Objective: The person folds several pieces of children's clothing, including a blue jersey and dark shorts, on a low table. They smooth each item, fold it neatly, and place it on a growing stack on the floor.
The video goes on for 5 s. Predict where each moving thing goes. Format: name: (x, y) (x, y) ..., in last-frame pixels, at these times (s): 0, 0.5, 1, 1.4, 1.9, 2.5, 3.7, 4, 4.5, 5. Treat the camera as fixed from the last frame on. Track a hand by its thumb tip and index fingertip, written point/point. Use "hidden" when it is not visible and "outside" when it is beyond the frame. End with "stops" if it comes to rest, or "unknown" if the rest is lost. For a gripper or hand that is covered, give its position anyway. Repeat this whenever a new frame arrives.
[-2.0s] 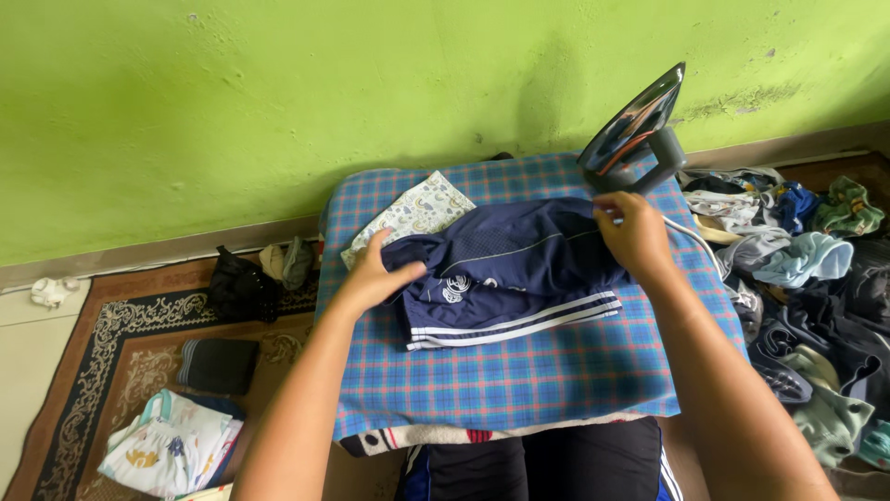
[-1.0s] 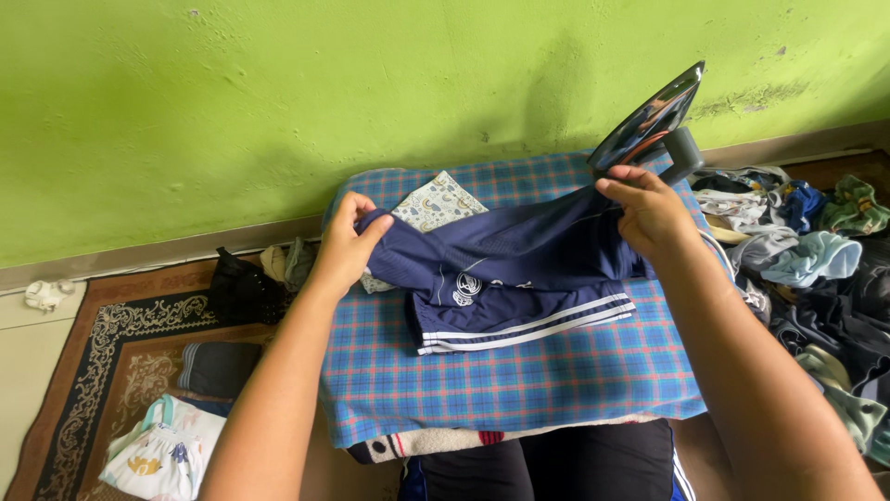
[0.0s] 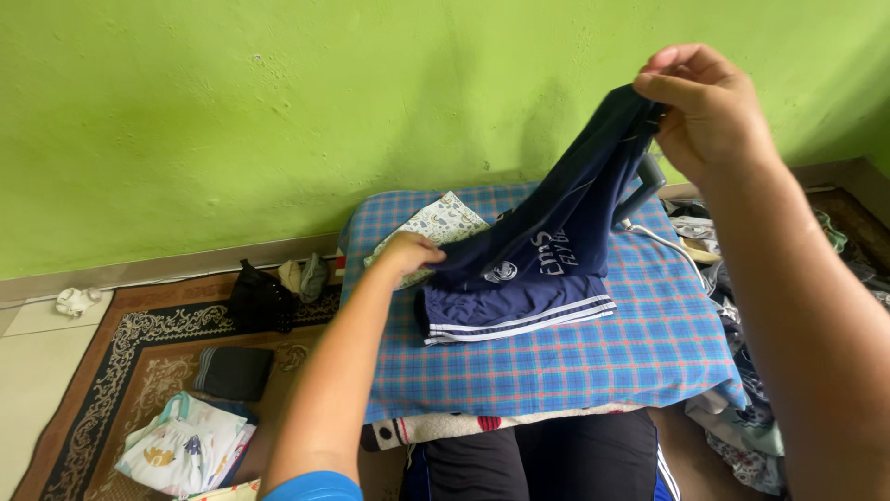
navy football jersey: (559, 216) (478, 122) (472, 189) (515, 204) (504, 274) (507, 266) (492, 277) (495, 271) (500, 269) (502, 265)
left hand: (445, 257)/(437, 254) (244, 8)/(234, 18) (310, 86)/(305, 90) (392, 257)/(384, 251) (386, 254)/(373, 261) (474, 241)/(477, 242) (374, 238)/(360, 247) (365, 257)/(347, 242) (456, 399)/(432, 384) (411, 397)/(415, 375)
right hand: (648, 82)/(663, 67) (714, 34)/(742, 16) (628, 93)/(643, 77) (674, 182)/(681, 174) (580, 252)/(589, 246) (499, 275)/(505, 268) (502, 278)/(508, 272) (511, 275)/(514, 267) (635, 289)/(648, 293) (647, 292)/(662, 282)

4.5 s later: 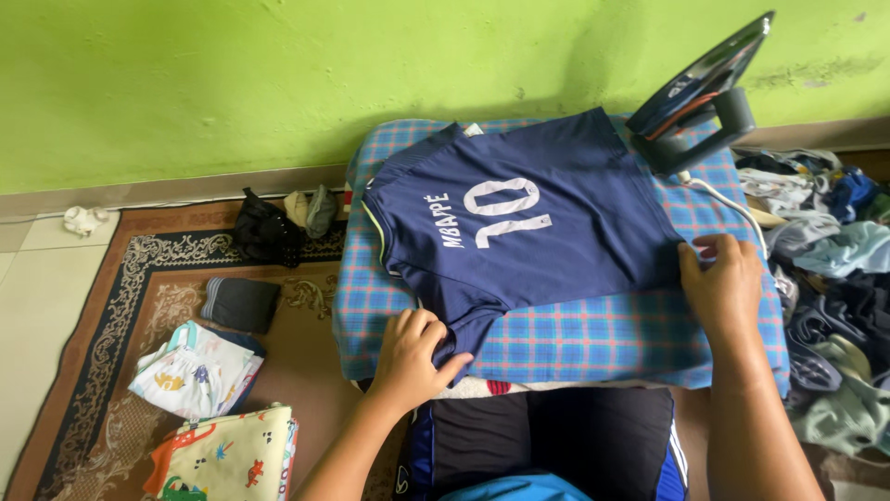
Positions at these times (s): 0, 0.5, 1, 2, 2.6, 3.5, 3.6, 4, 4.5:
navy football jersey: (526, 216) (529, 212) (517, 210) (506, 188) (503, 189) (512, 54) (516, 37) (510, 181) (513, 206)
left hand: (468, 357)/(443, 340) (420, 352)/(425, 330) (355, 286)/(376, 275) (361, 223)/(375, 234) (362, 228)/(362, 225) outside outside (357, 223)/(354, 214) (362, 267)/(359, 258)
right hand: (680, 246)/(695, 252) (696, 250)/(716, 240) (691, 259)/(683, 238) (628, 189)/(629, 185) (648, 195)/(659, 155) outside outside (651, 216)/(661, 190) (664, 258)/(664, 240)

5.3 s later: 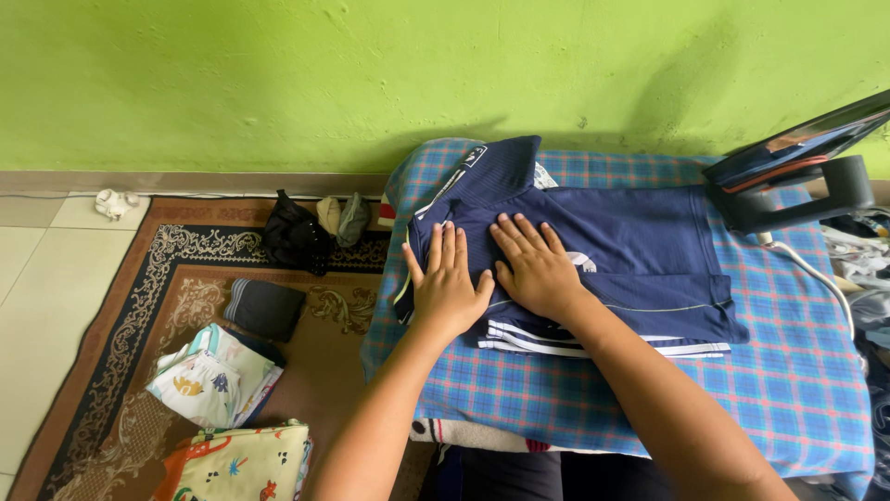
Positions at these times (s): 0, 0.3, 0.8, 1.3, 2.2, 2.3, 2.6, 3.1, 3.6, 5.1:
navy football jersey: (573, 253) (565, 255) (570, 256) (571, 253) (559, 263) (561, 262) (561, 261) (567, 279) (562, 280) (574, 275)
left hand: (486, 270)/(456, 227) (489, 267)/(449, 227) (421, 233)/(442, 258) (434, 254)/(412, 242) (454, 168)/(447, 179) (455, 164)/(448, 176) (443, 163)/(445, 163) (431, 287)/(430, 276) (425, 220)/(424, 207) (587, 287)/(600, 243)
right hand: (498, 264)/(495, 224) (486, 238)/(499, 204) (491, 284)/(477, 269) (517, 294)/(508, 283) (656, 192)/(656, 185) (656, 192)/(655, 184) (675, 206)/(673, 200) (697, 285)/(689, 276) (539, 268)/(532, 244) (728, 260)/(745, 275)

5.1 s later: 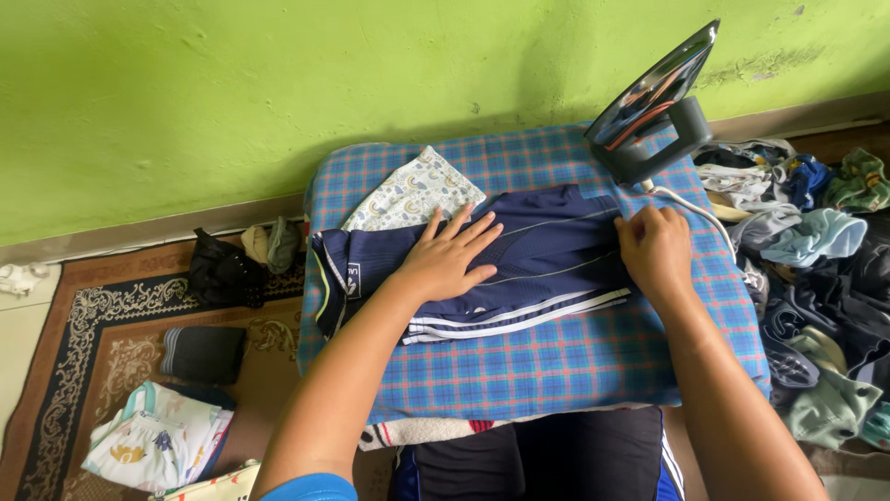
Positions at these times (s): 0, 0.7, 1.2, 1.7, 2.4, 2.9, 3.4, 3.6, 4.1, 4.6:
navy football jersey: (487, 262) (480, 263) (474, 262) (414, 275) (376, 282) (392, 280) (404, 275) (386, 271) (336, 264) (524, 202)
left hand: (496, 270)/(503, 227) (518, 283)/(518, 229) (530, 273)/(523, 228) (437, 193)/(468, 202) (343, 266)/(339, 245) (387, 275)/(367, 238) (366, 283)/(355, 251) (362, 254)/(377, 260) (306, 214)/(328, 213) (477, 174)/(499, 168)
right hand: (616, 220)/(633, 230) (561, 229)/(590, 192) (586, 215)/(619, 210) (450, 207)/(467, 201) (402, 252)/(397, 236) (415, 270)/(434, 226) (446, 244)/(469, 226) (404, 225)/(423, 208) (338, 344)/(318, 319) (573, 233)/(588, 195)

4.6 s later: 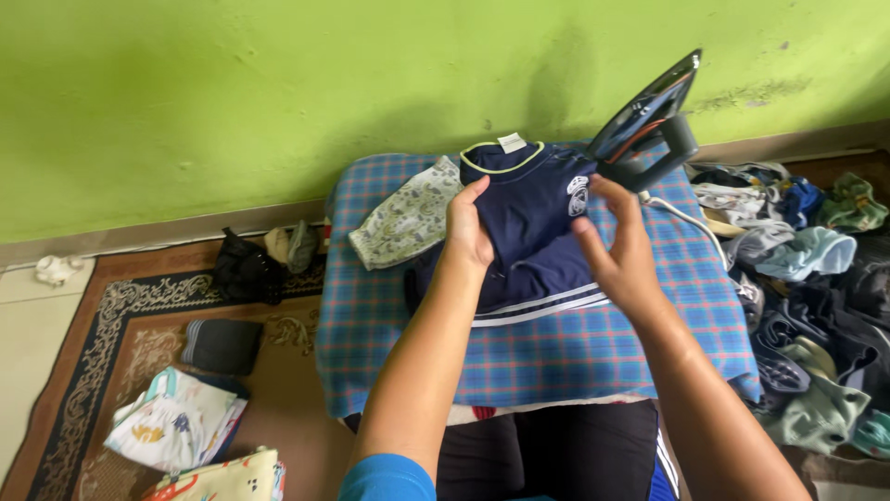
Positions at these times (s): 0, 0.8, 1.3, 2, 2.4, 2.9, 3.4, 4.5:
navy football jersey: (528, 202) (550, 248) (553, 241) stops
navy shorts with white stripes: (535, 278) (535, 278) (535, 278) (535, 278) (535, 278) (472, 277) (555, 247) (563, 241)
dark electric clothes iron: (647, 128) (647, 128) (647, 128) (647, 128) (647, 128) (647, 128) (647, 128) (574, 166)
left hand: (486, 179)/(507, 175) (508, 205)/(505, 175) (506, 206)/(517, 172) (541, 282)/(495, 233) (449, 287)/(410, 252) (441, 280)/(421, 282) (539, 200)/(524, 186) (553, 298)/(556, 281)
right hand: (571, 227)/(586, 194) (586, 269)/(606, 234) (601, 282)/(617, 243) (524, 245)/(524, 205) (520, 249)/(525, 210) (436, 270)/(434, 249) (550, 204)/(556, 181) (568, 161)/(607, 139)

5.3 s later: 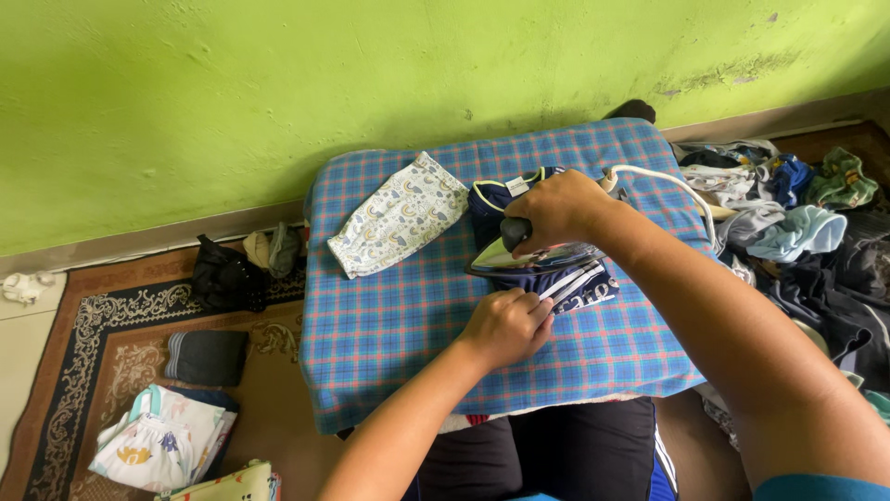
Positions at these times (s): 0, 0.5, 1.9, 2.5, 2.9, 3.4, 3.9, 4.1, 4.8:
navy football jersey: (540, 237) (540, 237) (540, 237) (537, 241) (536, 236) (530, 235) (243, 250) (148, 327) (89, 431)
navy shorts with white stripes: (545, 276) (545, 276) (545, 276) (546, 261) (544, 261) (530, 249) (164, 276) (69, 352) (32, 445)
dark electric clothes iron: (540, 248) (542, 174) (612, 105) (630, 115) (623, 124) (623, 124) (623, 124) hidden hidden
left hand: (549, 317)/(548, 304) (561, 281)/(562, 258) (521, 253)/(500, 221) (498, 244)/(479, 252) (520, 255)/(516, 259) (491, 239)/(497, 244) (205, 258)/(214, 258) (120, 339)/(132, 336) (79, 457)/(66, 447)
right hand: (520, 258)/(528, 229) (529, 178)/(553, 148) (618, 94)/(650, 92) (647, 151)/(678, 145) (566, 214)/(590, 242) (552, 224)/(548, 237) (254, 208)/(265, 216) (149, 292)/(162, 300) (111, 393)/(115, 382)

